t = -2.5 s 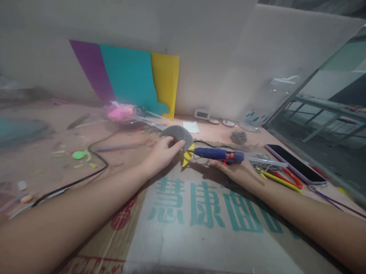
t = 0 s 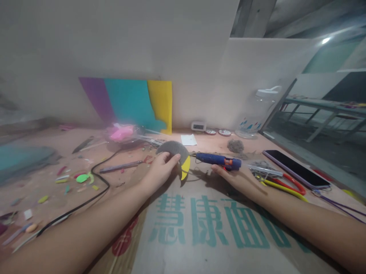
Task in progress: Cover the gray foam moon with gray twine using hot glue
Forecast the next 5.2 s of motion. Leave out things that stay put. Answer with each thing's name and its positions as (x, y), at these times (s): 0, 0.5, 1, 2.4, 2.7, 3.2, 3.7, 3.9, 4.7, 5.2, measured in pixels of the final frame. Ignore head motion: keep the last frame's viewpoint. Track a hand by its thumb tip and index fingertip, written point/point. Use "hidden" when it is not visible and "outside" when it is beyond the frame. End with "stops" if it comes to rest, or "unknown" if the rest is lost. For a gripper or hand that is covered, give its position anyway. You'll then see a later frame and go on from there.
gray and yellow crescent moon: (182, 151) (182, 152) (182, 152) (180, 149) (183, 153) (185, 154) (188, 158) (189, 159) (193, 156) (192, 156)
blue hot glue gun: (219, 161) (247, 126) (211, 127) (205, 135) stops
gray twine strand: (195, 180) (195, 180) (195, 180) (194, 164) (196, 180) (194, 171) (197, 167) (197, 167) (200, 164) (199, 164)
left hand: (180, 155)/(174, 165) (181, 156)/(175, 167) (181, 156)/(174, 166) (178, 152)/(174, 163) (181, 156)/(175, 165) (182, 158)/(176, 168) (187, 163)/(179, 173) (188, 164)/(181, 174) (192, 173)/(187, 176) (189, 168)/(186, 173)
right hand: (211, 164)/(213, 168) (240, 130)/(230, 139) (210, 133)/(213, 134) (202, 162)/(200, 166) (205, 159)/(198, 153) (196, 171)/(198, 176) (197, 165)/(199, 170) (197, 166)/(198, 169) (198, 162)/(200, 166) (197, 163)/(200, 168)

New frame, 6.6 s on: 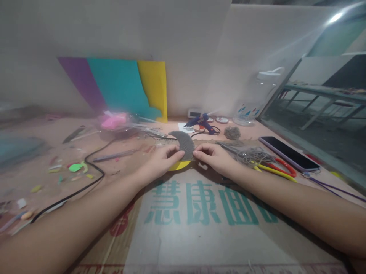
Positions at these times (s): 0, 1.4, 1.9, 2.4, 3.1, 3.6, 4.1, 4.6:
gray and yellow crescent moon: (187, 145) (192, 140) (191, 141) (189, 145) (185, 144) (184, 143) (181, 141) (186, 148)
left hand: (184, 153)/(182, 155) (183, 161)/(189, 148) (185, 160)/(187, 152) (185, 151)/(180, 160) (183, 148)/(176, 158) (182, 148)/(175, 157) (179, 145)/(175, 153) (185, 151)/(177, 159)
right hand: (192, 153)/(195, 158) (192, 151)/(198, 160) (191, 152)/(198, 163) (192, 152)/(197, 161) (192, 156)/(190, 160) (194, 150)/(192, 150) (203, 144)/(201, 141) (245, 128)/(241, 132)

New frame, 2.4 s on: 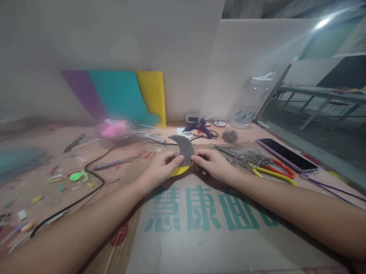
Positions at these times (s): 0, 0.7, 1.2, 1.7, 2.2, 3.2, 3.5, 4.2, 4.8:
gray and yellow crescent moon: (187, 150) (183, 150) (183, 149) (180, 147) (185, 153) (194, 165) (194, 170) (184, 151) (178, 148)
left hand: (183, 156)/(179, 165) (182, 154)/(175, 164) (180, 153)/(174, 163) (178, 150)/(174, 159) (183, 157)/(176, 165) (189, 174)/(184, 178) (187, 175)/(184, 178) (181, 156)/(175, 163) (178, 150)/(173, 158)
right hand: (190, 157)/(195, 166) (190, 161)/(189, 165) (192, 155)/(190, 155) (200, 149)/(199, 146) (241, 132)/(237, 135) (158, 147)/(158, 147) (154, 152)/(155, 153) (197, 160)/(194, 163) (199, 172)/(198, 173)

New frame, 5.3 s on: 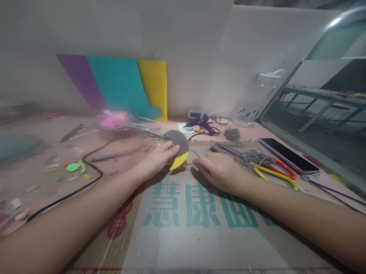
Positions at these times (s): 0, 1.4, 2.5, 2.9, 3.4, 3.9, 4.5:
gray and yellow crescent moon: (182, 143) (187, 150) (187, 158) (185, 147) (184, 145) (192, 145) (191, 146)
gray twine strand: (192, 163) (195, 161) (198, 163) (198, 163) (193, 155) (197, 150) (197, 152)
left hand: (183, 148)/(179, 153) (185, 154)/(178, 160) (186, 155)/(184, 159) (183, 152)/(179, 158) (184, 149)/(179, 155) (187, 154)/(181, 163) (189, 156)/(182, 165)
right hand: (199, 166)/(199, 167) (201, 161)/(201, 163) (141, 128)/(145, 132) (172, 124)/(180, 131) (194, 151)/(189, 148) (195, 148)/(198, 157) (194, 149)/(199, 158)

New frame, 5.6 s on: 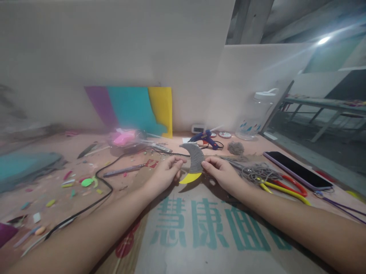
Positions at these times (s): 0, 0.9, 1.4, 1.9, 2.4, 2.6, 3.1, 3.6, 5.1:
gray twine strand: (202, 164) (200, 166) (200, 166) (198, 165) (197, 170) (198, 169) (200, 167) stops
left hand: (186, 161)/(185, 163) (190, 168)/(187, 173) (187, 163)/(185, 172) (188, 165)/(181, 173) (187, 165)/(180, 174) (188, 165)/(181, 174) (190, 167)/(184, 179) stops
right hand: (201, 162)/(204, 170) (197, 166)/(201, 173) (198, 166)/(201, 172) (201, 163)/(199, 170) (199, 169)/(198, 173) (200, 167)/(196, 171) (200, 166)/(201, 172) stops

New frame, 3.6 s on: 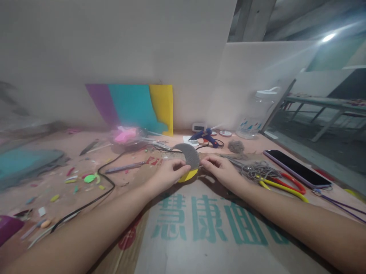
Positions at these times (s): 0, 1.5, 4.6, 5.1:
gray and yellow crescent moon: (193, 158) (194, 160) hidden (189, 183)
right hand: (201, 161)/(200, 167) (201, 162)/(202, 168) (150, 163)/(146, 163) (145, 163)/(143, 162)

